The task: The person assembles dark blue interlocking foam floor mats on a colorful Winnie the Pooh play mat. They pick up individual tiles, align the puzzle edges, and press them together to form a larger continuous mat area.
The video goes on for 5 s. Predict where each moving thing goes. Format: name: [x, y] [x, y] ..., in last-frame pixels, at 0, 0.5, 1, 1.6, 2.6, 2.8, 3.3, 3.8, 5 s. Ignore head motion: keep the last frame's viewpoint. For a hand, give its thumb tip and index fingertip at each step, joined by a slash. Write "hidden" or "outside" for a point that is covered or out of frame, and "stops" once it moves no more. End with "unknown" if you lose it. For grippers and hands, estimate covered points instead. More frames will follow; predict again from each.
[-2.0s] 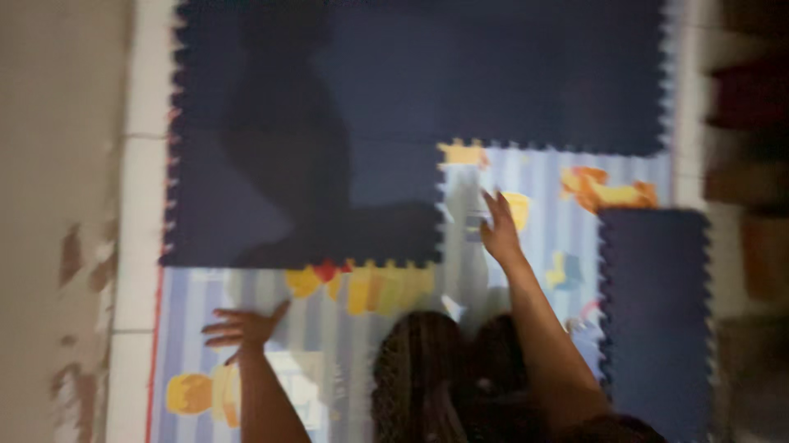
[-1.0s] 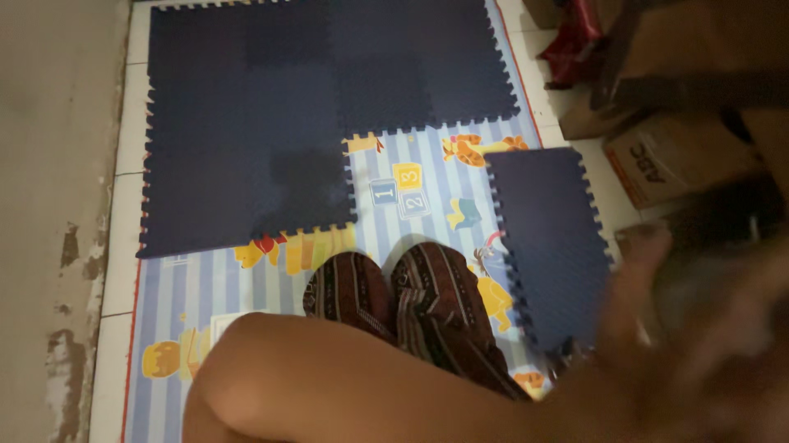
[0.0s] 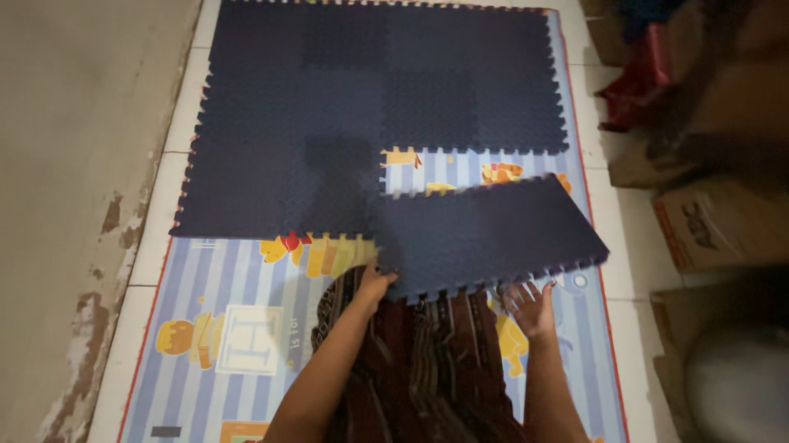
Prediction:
dark blue two-tile foam mat with one smooth tile: [491, 236] [501, 157] [480, 163] [487, 140] [480, 163] [481, 161] [477, 165] [476, 179] [478, 170]
left hand: [396, 275]/[385, 254] [388, 214]/[378, 196] [385, 221]/[375, 203] [395, 170]/[376, 155] [392, 220]/[379, 206] [388, 219]/[377, 204] [388, 221]/[368, 205] [374, 225]/[334, 200] [377, 222]/[336, 200]
right hand: [552, 281]/[526, 279] [513, 223]/[513, 218] [499, 227]/[501, 225] [541, 186]/[552, 172] [514, 225]/[515, 224] [509, 226]/[517, 226] [502, 226]/[499, 232] [564, 169]/[570, 147] [479, 175]/[479, 158]

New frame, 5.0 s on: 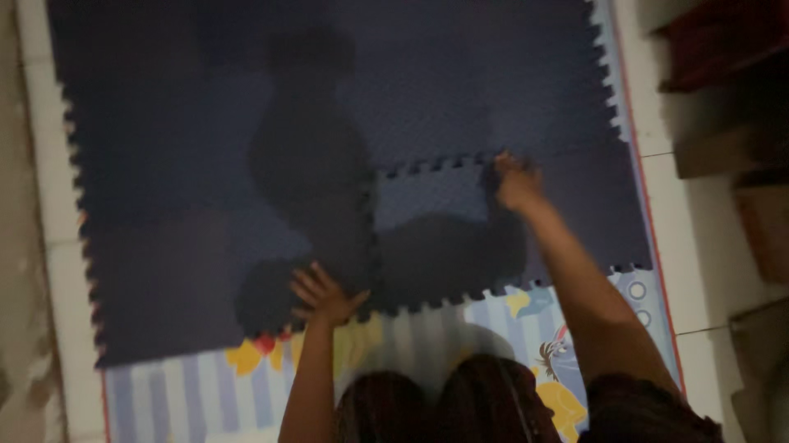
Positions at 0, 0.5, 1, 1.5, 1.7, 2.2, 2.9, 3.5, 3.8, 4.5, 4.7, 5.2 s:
left hand: [372, 293]/[311, 265] [374, 292]/[314, 264] [374, 293]/[312, 266] [373, 292]/[313, 264] [373, 285]/[314, 259] [373, 291]/[314, 264] [370, 284]/[312, 263] [370, 281]/[314, 262] [362, 274]/[315, 262] [368, 279]/[316, 262] [377, 298]/[309, 265] [371, 298]/[304, 262]
right hand: [500, 192]/[496, 164] [494, 179]/[491, 152] [476, 198]/[470, 164] [437, 178]/[435, 152] [424, 188]/[409, 168] [375, 220]/[371, 196] [606, 221]/[627, 201] [615, 210]/[657, 217] [477, 224]/[494, 192] [435, 299]/[439, 263] [546, 311]/[600, 295] [533, 295]/[600, 294]

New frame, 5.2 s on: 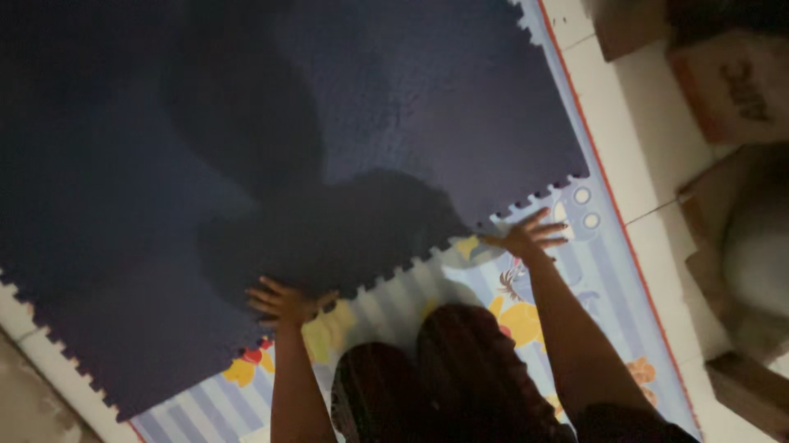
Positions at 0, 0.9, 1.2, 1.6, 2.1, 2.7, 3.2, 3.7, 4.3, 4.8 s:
left hand: [332, 291]/[256, 281] [334, 290]/[254, 279] [332, 294]/[254, 277] [331, 299]/[256, 289] [513, 384]/[488, 361] outside outside outside outside outside
right hand: [484, 236]/[548, 214] [480, 233]/[550, 210] [482, 239]/[549, 218] [478, 240]/[548, 218] [546, 288]/[565, 260] unknown

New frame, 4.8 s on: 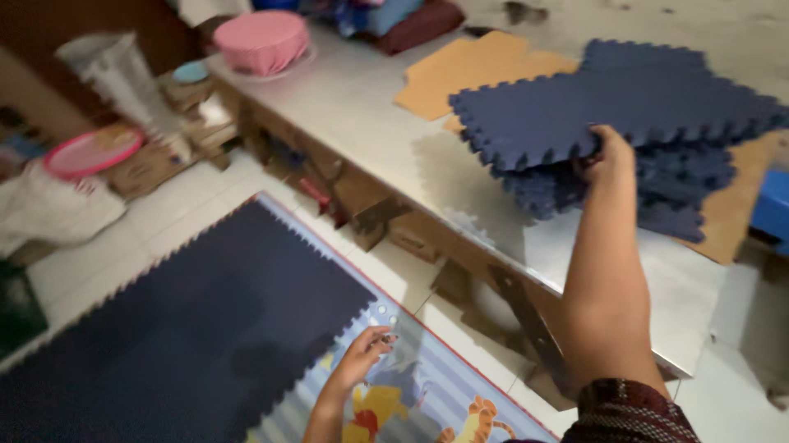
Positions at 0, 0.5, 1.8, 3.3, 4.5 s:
dark blue textured two-tile foam mat: [610, 113] [363, 204] [356, 393] outside outside
dark blue textured two-tile foam mat: hidden hidden [361, 330] [375, 349] [375, 349]
left hand: [384, 344]/[388, 329] [344, 411]/[346, 401] outside outside outside
right hand: [594, 121]/[590, 124] [383, 303]/[382, 292] [419, 374]/[440, 357] outside outside/[187, 429]

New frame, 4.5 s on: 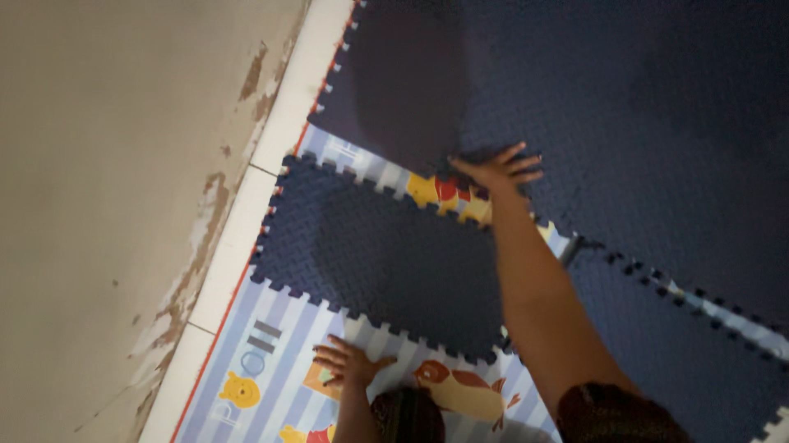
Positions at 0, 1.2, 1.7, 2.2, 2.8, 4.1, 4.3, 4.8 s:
dark foam edge strip: [364, 145] [364, 155] [361, 137] [367, 159] [344, 165] [480, 133] [480, 129] [454, 95]
left hand: [395, 358]/[328, 339] [431, 163]/[414, 182] [429, 157]/[407, 175] [437, 171]/[427, 180] [346, 197]/[347, 190] [431, 93]/[421, 61] [410, 136]/[373, 103] [408, 216]/[358, 198]
right hand: [455, 160]/[531, 145] [455, 169]/[528, 148] [450, 141]/[532, 139] [452, 153]/[534, 149] [446, 146]/[530, 139] [449, 154]/[518, 142] [448, 158]/[515, 140] [459, 143]/[539, 138]

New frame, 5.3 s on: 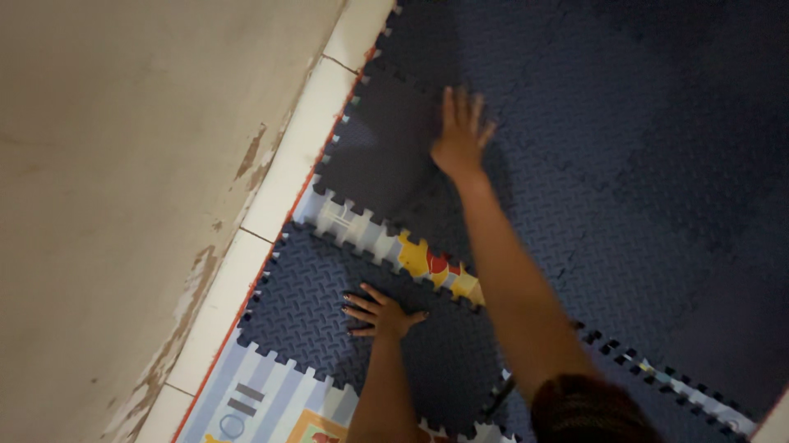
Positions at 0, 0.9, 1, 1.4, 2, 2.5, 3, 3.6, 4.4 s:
dark blue textured two-tile foam mat: [376, 335] [376, 335] [376, 335] [376, 335] [386, 347] [378, 352] [385, 359] [393, 350] [414, 352]
dark foam edge strip: [434, 172] outside outside outside hidden hidden hidden hidden hidden
left hand: [428, 315]/[359, 289] [442, 324]/[407, 307] [464, 357]/[439, 334] [430, 441]/[399, 416] [370, 438]/[302, 421] [371, 432]/[304, 418] [369, 427]/[304, 412] [363, 420]/[301, 410] [507, 324]/[513, 297]
right hand: [441, 144]/[448, 96] outside outside outside outside/[488, 429] [449, 431]/[455, 417] [469, 437]/[479, 410] [478, 415]/[490, 401] [737, 419]/[757, 421]

